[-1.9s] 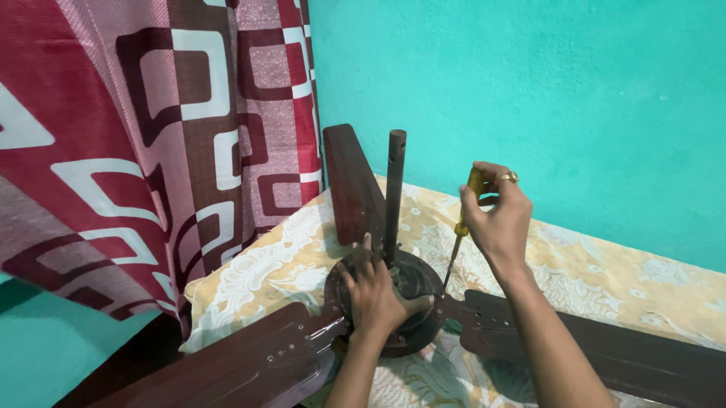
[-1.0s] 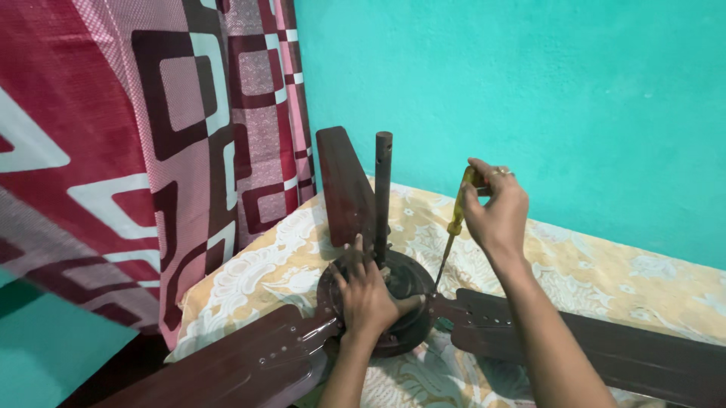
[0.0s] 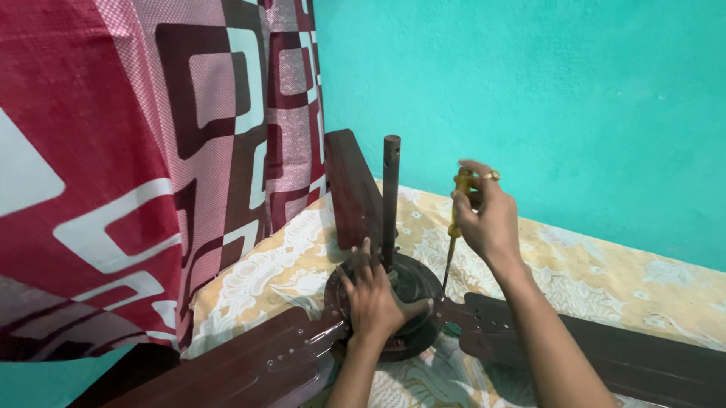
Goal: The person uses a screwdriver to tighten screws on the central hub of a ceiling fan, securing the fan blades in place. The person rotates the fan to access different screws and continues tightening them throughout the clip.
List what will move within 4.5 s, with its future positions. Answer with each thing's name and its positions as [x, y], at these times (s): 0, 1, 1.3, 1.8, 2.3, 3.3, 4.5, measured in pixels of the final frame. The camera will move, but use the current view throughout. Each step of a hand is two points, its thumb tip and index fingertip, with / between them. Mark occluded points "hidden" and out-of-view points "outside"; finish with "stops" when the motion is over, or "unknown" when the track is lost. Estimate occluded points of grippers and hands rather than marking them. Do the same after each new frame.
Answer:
yellow-handled screwdriver: [455, 230] [448, 230] [455, 232] [460, 234] [475, 236] [463, 256] [461, 257]
right hand: [453, 191]/[463, 160] [448, 184]/[455, 165] [445, 184]/[469, 174] [467, 192]/[466, 175] [478, 210]/[477, 176] [467, 221]/[477, 195] [466, 223]/[472, 199]

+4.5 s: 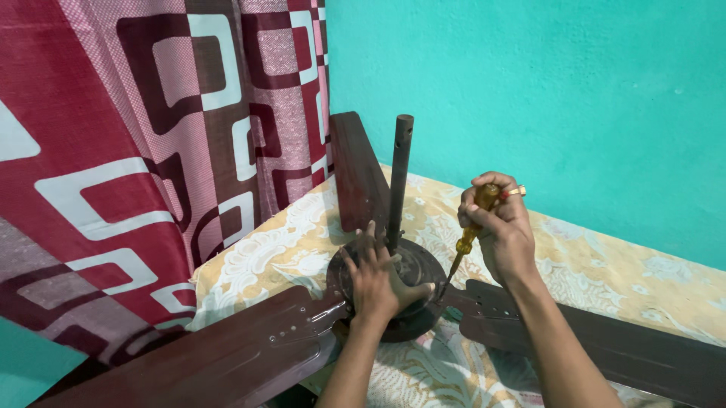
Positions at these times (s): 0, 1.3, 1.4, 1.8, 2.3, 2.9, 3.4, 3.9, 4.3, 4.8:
right hand: [473, 207]/[480, 182] [485, 212]/[479, 183] [486, 205]/[476, 181] [497, 190]/[491, 182] [501, 194]/[494, 187] [495, 196]/[487, 190] [488, 192]/[482, 190] [469, 196]/[464, 168] [477, 191]/[475, 174] [467, 166]/[465, 186]

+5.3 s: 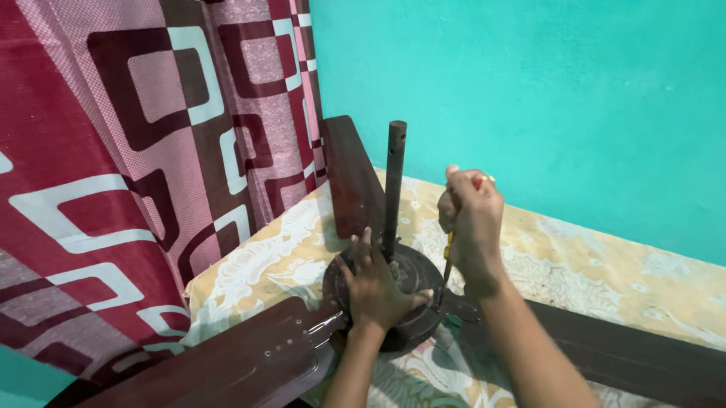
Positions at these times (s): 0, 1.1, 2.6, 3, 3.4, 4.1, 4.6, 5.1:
yellow-handled screwdriver: [450, 244] [459, 241] [456, 240] [453, 236] [462, 235] [455, 237] [462, 238] [452, 235]
right hand: [452, 167]/[460, 188] [460, 166]/[462, 188] [480, 178]/[469, 188] [460, 165]/[456, 186] [483, 163]/[474, 174] [472, 168]/[460, 181] [477, 167]/[466, 177] [467, 172]/[460, 178]

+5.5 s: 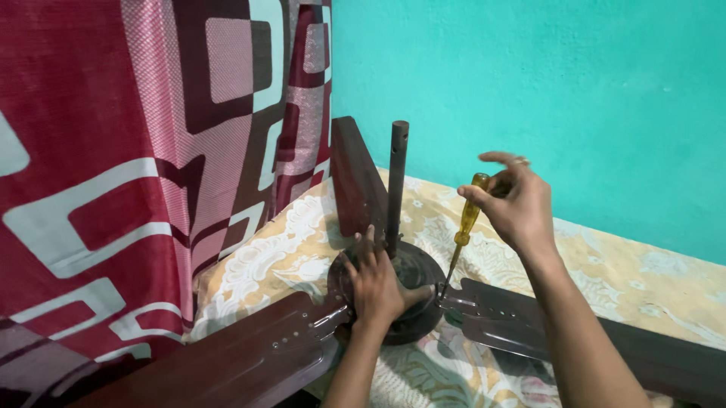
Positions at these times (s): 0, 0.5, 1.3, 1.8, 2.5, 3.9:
right hand: [465, 193]/[484, 165] [465, 193]/[487, 170] [461, 195]/[475, 160] [459, 199]/[465, 169] [483, 181]/[484, 164] [476, 185]/[487, 164]

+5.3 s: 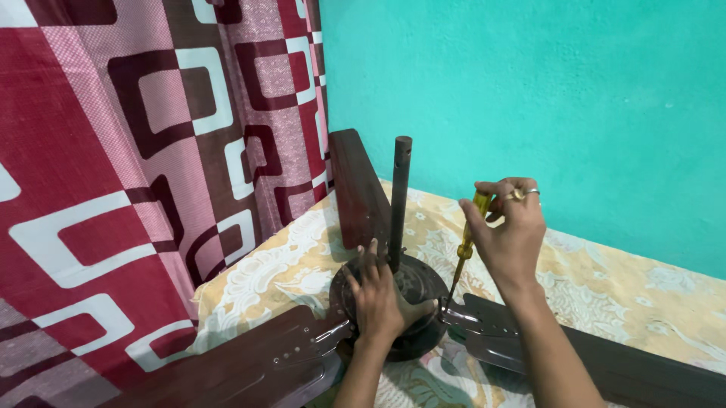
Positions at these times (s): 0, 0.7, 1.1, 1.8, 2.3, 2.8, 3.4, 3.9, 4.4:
right hand: [466, 204]/[483, 188] [481, 196]/[480, 176] [477, 196]/[480, 175] [464, 204]/[490, 192] [467, 202]/[493, 195] [475, 197]/[486, 189] [480, 196]/[500, 188] [459, 206]/[491, 195] [471, 200]/[482, 183]

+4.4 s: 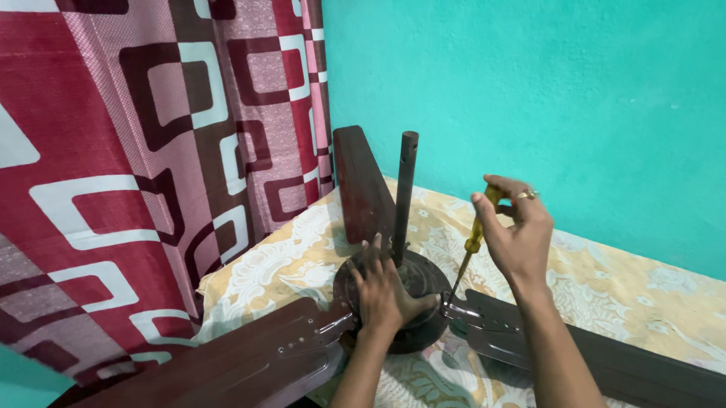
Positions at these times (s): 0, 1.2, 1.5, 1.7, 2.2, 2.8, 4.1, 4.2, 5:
yellow-handled screwdriver: [473, 244] [472, 241] [473, 241] [471, 239] [471, 236] [471, 240] [469, 238] [488, 242] [468, 282]
right hand: [478, 194]/[489, 178] [470, 200]/[486, 180] [487, 190]/[501, 180] [468, 202]/[495, 186] [481, 197]/[491, 170] [474, 195]/[483, 174] [476, 210]/[469, 194] [488, 208]/[482, 199] [453, 296]/[460, 287]

